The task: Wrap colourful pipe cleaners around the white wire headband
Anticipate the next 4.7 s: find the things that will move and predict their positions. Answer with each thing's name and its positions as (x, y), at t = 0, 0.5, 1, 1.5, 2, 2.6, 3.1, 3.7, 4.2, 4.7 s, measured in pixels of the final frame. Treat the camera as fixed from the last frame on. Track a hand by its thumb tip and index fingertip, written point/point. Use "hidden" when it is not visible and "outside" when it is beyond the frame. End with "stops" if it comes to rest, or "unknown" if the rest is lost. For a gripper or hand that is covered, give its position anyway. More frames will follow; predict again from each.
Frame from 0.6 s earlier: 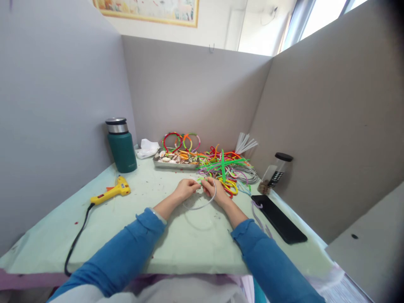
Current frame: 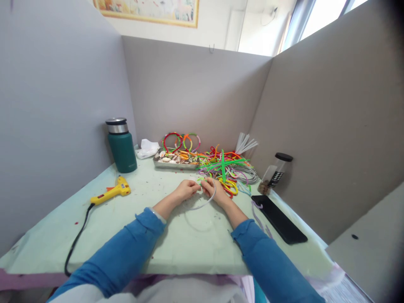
white wire headband: (206, 204) (206, 207) (207, 217) (206, 218) (207, 216) (206, 210) (206, 205) (205, 201) (206, 215) (206, 219)

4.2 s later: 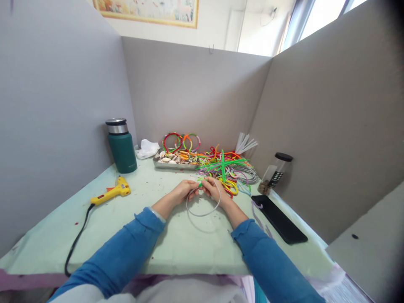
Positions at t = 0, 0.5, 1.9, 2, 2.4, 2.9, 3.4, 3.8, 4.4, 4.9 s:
white wire headband: (206, 215) (206, 219) (207, 219) (207, 220) (207, 221) (206, 224) (205, 217) stops

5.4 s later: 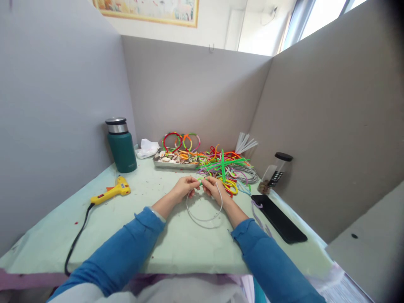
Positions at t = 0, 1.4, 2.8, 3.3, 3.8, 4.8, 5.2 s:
white wire headband: (206, 221) (205, 223) (205, 220) (204, 221) (206, 217) (207, 213) (203, 211)

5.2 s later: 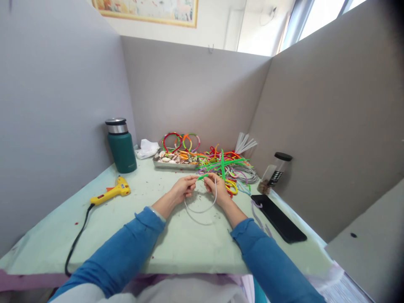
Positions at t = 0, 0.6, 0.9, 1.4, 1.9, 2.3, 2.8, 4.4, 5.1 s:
right hand: (204, 178)/(205, 178) (202, 181)/(202, 179) (202, 182)/(201, 179) (202, 182)/(201, 181) (202, 181)/(201, 179) (201, 182)/(199, 178) (202, 182)/(202, 181) (198, 186)/(197, 186) (200, 180)/(200, 182)

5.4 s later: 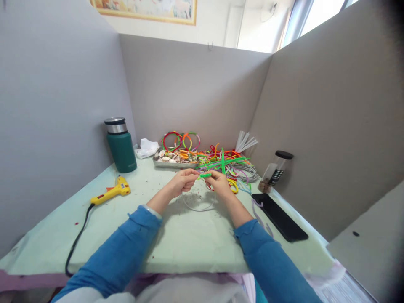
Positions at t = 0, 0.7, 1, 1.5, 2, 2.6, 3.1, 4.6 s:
white wire headband: (201, 210) (198, 201) (200, 207) (200, 207) (202, 225) (203, 235) (204, 236) (205, 219)
green pipe cleaner: (205, 176) (206, 180) (204, 174) (205, 173) (209, 188) (210, 189) (208, 187) (201, 179)
left hand: (200, 177)/(199, 176) (203, 178)/(203, 179) (200, 172)/(200, 174) (199, 173)/(195, 175) (205, 187)/(202, 188) (206, 189)/(200, 189) (207, 190)/(196, 189) (199, 181)/(195, 183)

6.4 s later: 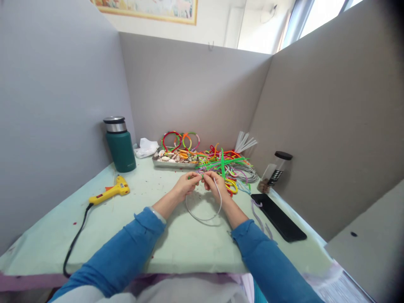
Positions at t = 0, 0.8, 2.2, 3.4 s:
white wire headband: (205, 220) (205, 221) (207, 214) (198, 205)
green pipe cleaner: (203, 176) (196, 182) (206, 175) (206, 182)

